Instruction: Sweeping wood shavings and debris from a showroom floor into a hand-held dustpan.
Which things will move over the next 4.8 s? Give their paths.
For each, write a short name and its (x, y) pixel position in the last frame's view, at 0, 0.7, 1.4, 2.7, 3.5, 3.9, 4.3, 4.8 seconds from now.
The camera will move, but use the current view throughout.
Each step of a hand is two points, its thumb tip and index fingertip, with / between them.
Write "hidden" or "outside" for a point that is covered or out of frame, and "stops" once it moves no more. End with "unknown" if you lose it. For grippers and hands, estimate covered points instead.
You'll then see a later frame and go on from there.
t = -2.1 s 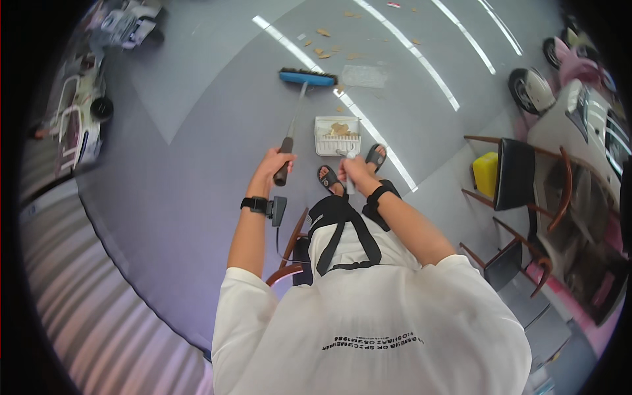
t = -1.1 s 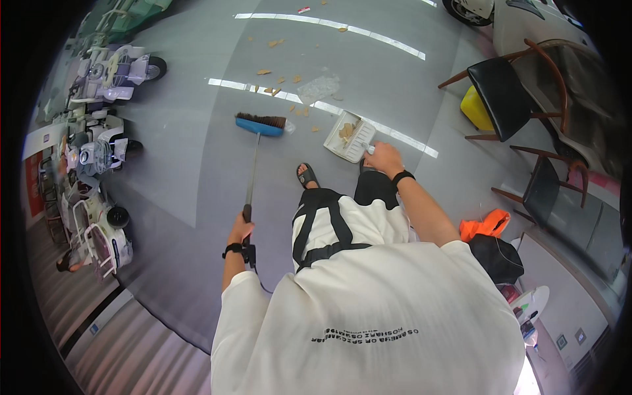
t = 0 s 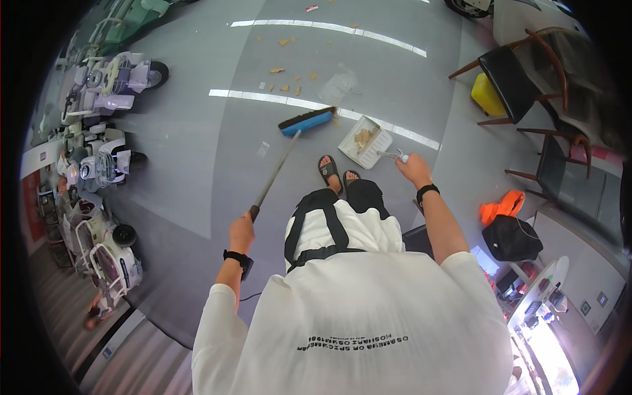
blue broom with metal handle: (306, 122) (330, 136) (323, 126) (243, 161) (304, 153) (287, 142) (227, 101) (226, 106)
white long-handled dustpan: (365, 142) (371, 152) (364, 157) (327, 159) (317, 157) (312, 155) (305, 155) (304, 145)
clear plastic tray: (338, 84) (338, 84) hidden (320, 156) (310, 152) (306, 151) (300, 148) (300, 138)
pile of wood shavings: (362, 138) (368, 148) (359, 154) (320, 160) (312, 155) (308, 153) (301, 154) (300, 144)
left hand: (247, 226)/(247, 219) (237, 255)/(236, 247) (263, 211)/(264, 206) (240, 263)/(231, 264) (253, 268)/(253, 262) (242, 266)/(238, 260) (212, 211)/(206, 208) (216, 180)/(213, 168)
right hand: (397, 160)/(408, 164) (388, 165)/(398, 168) (379, 166)/(390, 168) (356, 167)/(371, 167) (336, 162)/(351, 162) (337, 165)/(351, 166) (334, 168)/(348, 171) (336, 168)/(348, 173)

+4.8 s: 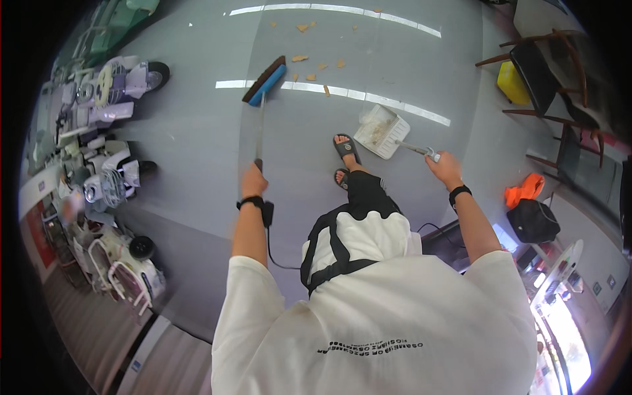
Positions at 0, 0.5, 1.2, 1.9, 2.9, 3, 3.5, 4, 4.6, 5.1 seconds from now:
blue broom with metal handle: (266, 83) (299, 95) (325, 79) (296, 63) (335, 61) (339, 50) (356, 55) (358, 115) (345, 101) (281, 87)
white long-handled dustpan: (382, 131) (372, 118) (362, 107) (360, 97) (360, 102) (364, 106) (381, 123) (383, 128) (375, 132) (350, 173)
clear plastic tray: (376, 122) (368, 110) (358, 99) (356, 91) hidden hidden hidden hidden hidden hidden
pile of wood shavings: (377, 130) (369, 117) (360, 103) (357, 94) (355, 98) (359, 101) (377, 117) (374, 120) (372, 124) (348, 167)
left hand: (261, 179)/(253, 165) (268, 228)/(265, 201) (256, 214)/(254, 188) (251, 165)/(251, 144) (237, 163)/(242, 145) (244, 151)/(248, 134) (266, 131)/(274, 116) (242, 194)/(246, 182) (231, 198)/(228, 193) (232, 188)/(230, 186)
right hand: (427, 159)/(436, 163) (402, 154)/(410, 162) (386, 135)/(397, 141) (375, 110)/(386, 117) (379, 121)/(390, 129) (388, 129)/(398, 139) (400, 154)/(408, 163) (402, 151)/(412, 161) (406, 198)/(409, 207) (363, 220)/(365, 227)

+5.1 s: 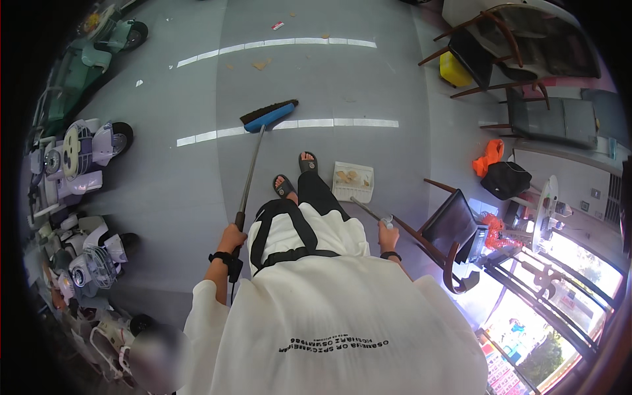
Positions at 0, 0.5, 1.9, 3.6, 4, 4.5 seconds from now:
blue broom with metal handle: (269, 117) (265, 115) (297, 52) outside outside (314, 4)
white long-handled dustpan: (353, 183) (332, 138) (319, 79) (318, 64) stops
pile of wood shavings: (349, 178) (326, 135) (313, 74) (317, 61) stops
left hand: (242, 233)/(238, 233) (236, 244)/(231, 242) (251, 147)/(247, 152) (228, 13)/(224, 15) (214, 42)/(210, 46) (215, 48)/(212, 47)
right hand: (380, 220)/(383, 226) (369, 162)/(376, 170) (329, 86)/(338, 98) (329, 106)/(337, 122) (326, 104)/(333, 119) (320, 104)/(326, 120)

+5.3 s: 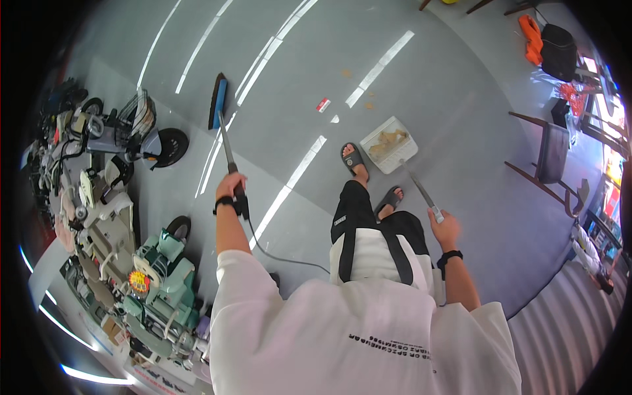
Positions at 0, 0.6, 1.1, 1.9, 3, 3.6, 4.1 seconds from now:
blue broom with metal handle: (218, 102) (322, 109) (405, 172) (337, 57) (403, 175) (381, 91) (377, 116)
white long-handled dustpan: (389, 145) (404, 166) (416, 190) (423, 187) (431, 186) stops
pile of wood shavings: (386, 140) (401, 162) (410, 170) (422, 183) (431, 179) stops
left hand: (243, 176)/(241, 181) (292, 240)/(287, 230) (295, 258)/(295, 247) (256, 181)/(250, 167) (276, 259)/(274, 245) (287, 203)/(283, 190) (284, 218)/(286, 184)
right hand: (430, 209)/(438, 218) (426, 200)/(432, 208) (424, 206)/(427, 212) (449, 217)/(454, 224) (447, 208)/(452, 207) stops

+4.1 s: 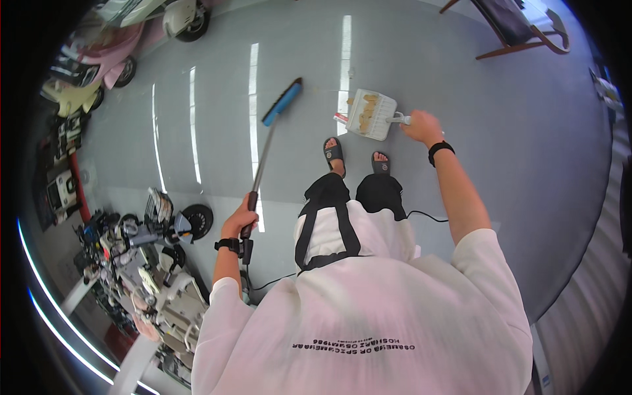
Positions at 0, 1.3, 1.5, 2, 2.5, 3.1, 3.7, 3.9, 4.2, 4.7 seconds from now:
blue broom with metal handle: (281, 102) (303, 155) (307, 153) (335, 160) (337, 136) (399, 139) (409, 107) (403, 97) (414, 93) (412, 85)
white long-handled dustpan: (371, 115) (384, 143) (373, 142) (370, 142) (410, 151) (473, 165) (461, 175) (455, 166) (466, 171) (479, 167)
clear plastic tray: hidden hidden hidden hidden hidden (458, 145) (462, 149) (482, 153) stops
red and white wrapper: (341, 118) (341, 118) (341, 118) (358, 121) (381, 115) hidden hidden hidden hidden hidden
pile of wood shavings: (366, 113) (382, 141) (370, 140) (366, 132) (405, 143) (471, 160) (470, 166) hidden hidden hidden
left hand: (257, 220)/(251, 194) (285, 267)/(280, 243) (285, 266)/(283, 241) (288, 270)/(288, 243) (331, 242)/(322, 224) (351, 242)/(342, 216) (359, 210)/(353, 185) (361, 198)/(356, 174) (360, 185)/(359, 160) (366, 190)/(357, 187)
right hand: (402, 127)/(410, 126) (430, 157)/(439, 155) (415, 153)/(425, 149) (401, 150)/(413, 146) (444, 184)/(453, 184) (482, 201)/(479, 207) (488, 218)/(483, 222) (488, 216)/(484, 221) (491, 213)/(485, 219) (487, 206)/(486, 211)

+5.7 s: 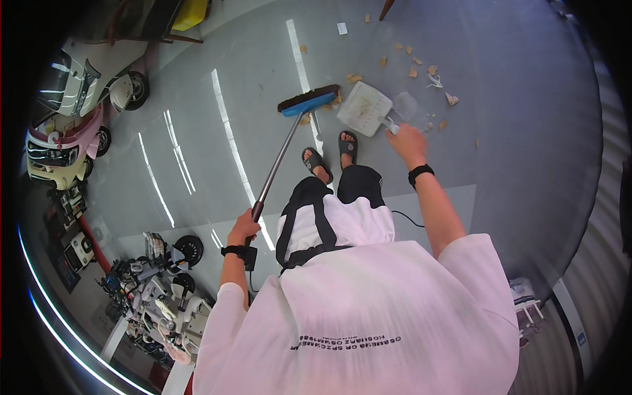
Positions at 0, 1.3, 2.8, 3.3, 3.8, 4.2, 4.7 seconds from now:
blue broom with metal handle: (308, 102) (260, 155) (282, 138) (295, 138) (292, 144) (260, 123) (265, 129)
white long-handled dustpan: (364, 109) (362, 121) (343, 150) (342, 144) (328, 135) (326, 127) (326, 115)
left hand: (256, 226)/(255, 217) (233, 259)/(229, 252) (285, 246)/(281, 239) (296, 251)/(293, 244) (276, 258)/(273, 250) (266, 245)/(263, 242) (283, 240)/(280, 236)
right hand: (390, 131)/(401, 134) (403, 142)/(410, 140) (381, 140)/(393, 148) (356, 153)/(366, 152) (354, 142)/(364, 142) (351, 134)/(362, 136) (343, 122)/(355, 124)

